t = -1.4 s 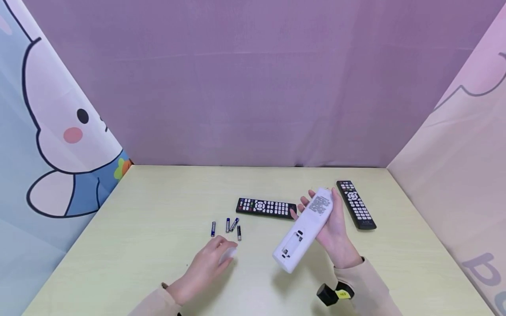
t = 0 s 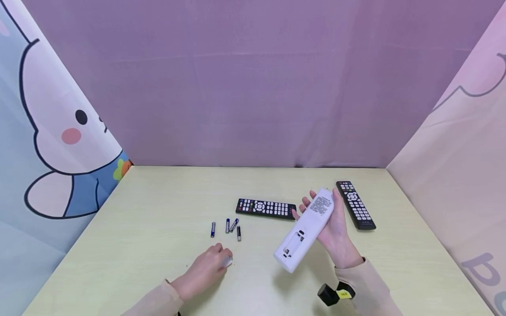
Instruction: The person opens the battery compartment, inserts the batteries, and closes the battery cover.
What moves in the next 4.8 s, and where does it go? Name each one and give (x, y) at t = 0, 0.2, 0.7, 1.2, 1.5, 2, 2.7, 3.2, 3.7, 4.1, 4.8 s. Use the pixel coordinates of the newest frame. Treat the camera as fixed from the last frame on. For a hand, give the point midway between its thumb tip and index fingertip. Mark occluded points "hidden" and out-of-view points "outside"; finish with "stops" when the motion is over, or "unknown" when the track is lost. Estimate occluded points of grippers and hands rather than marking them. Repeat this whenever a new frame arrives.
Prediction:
blue and silver battery: (228, 226) (228, 226) (228, 226) (228, 226) (228, 226) (228, 226) (227, 222) (228, 221) (233, 220) (243, 220) (261, 227)
left hand: (226, 264) (226, 264) (228, 258) (227, 239) (228, 228) (229, 221) (228, 223) (229, 223) (234, 220) (244, 219) (263, 223)

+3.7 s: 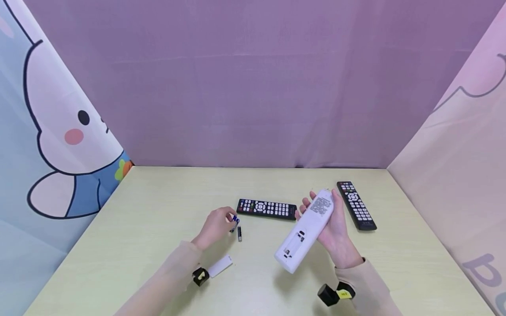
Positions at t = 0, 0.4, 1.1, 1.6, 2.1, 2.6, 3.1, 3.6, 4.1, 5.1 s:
blue and silver battery: (234, 220) (244, 220) (262, 227) (273, 231) (281, 235) (284, 240) (286, 242) (287, 241) (286, 243) (286, 246)
left hand: (235, 221) (245, 219) (263, 224) (275, 227) (284, 231) (288, 235) (289, 237) (292, 240) (295, 247) (293, 249)

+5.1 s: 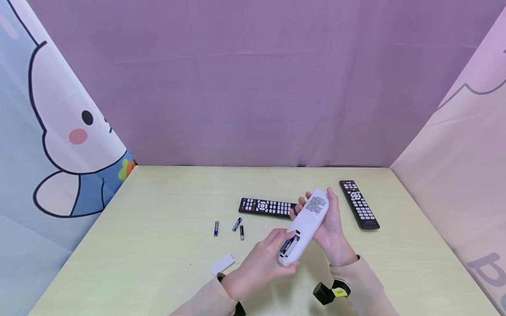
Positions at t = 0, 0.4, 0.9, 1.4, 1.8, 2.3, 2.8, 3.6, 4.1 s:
left hand: (295, 248) (295, 248) (292, 251) (271, 248) (249, 237) (230, 227) (218, 225) stops

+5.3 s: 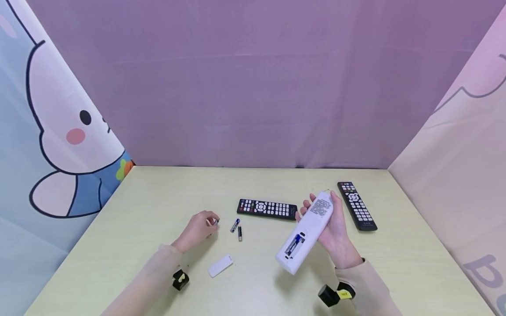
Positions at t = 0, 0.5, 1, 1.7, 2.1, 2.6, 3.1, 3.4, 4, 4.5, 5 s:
blue and silver battery: (215, 223) (222, 221) (235, 223) (256, 233) (265, 237) (275, 242) (285, 243) stops
left hand: (216, 224) (223, 223) (235, 226) (257, 235) (265, 238) (275, 246) (281, 247) (283, 248) stops

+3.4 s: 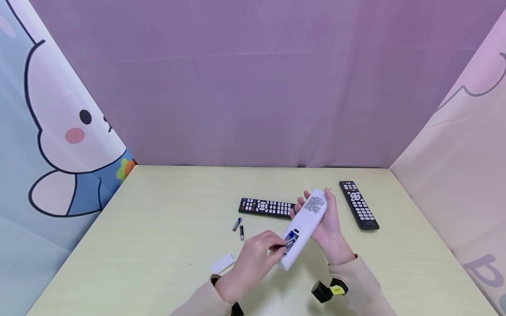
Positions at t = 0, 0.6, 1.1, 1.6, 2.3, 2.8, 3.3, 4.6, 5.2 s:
blue and silver battery: (289, 238) (289, 238) (289, 239) (288, 240) (286, 243) (287, 242) (288, 244) (291, 247) (292, 248)
left hand: (285, 247) (287, 250) (284, 251) (286, 250) (285, 250) (286, 252) (287, 254) (240, 255) (234, 258)

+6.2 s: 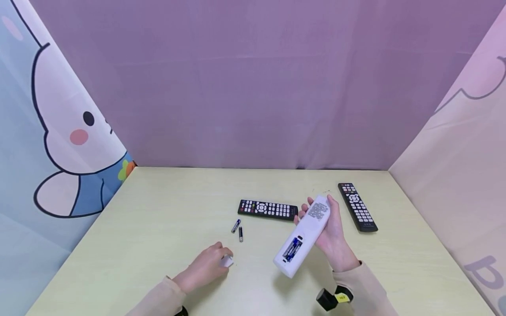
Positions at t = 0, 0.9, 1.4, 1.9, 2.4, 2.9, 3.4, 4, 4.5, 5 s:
white battery cover: (226, 262) (234, 255) (239, 252) (249, 244) (260, 239) (271, 237) (278, 240) (279, 245) stops
left hand: (228, 265) (237, 254) (243, 249) (252, 241) (264, 236) (275, 236) (282, 238) (284, 241) stops
right hand: (317, 196) (317, 195) (316, 195) (314, 195) (311, 195) (309, 194) stops

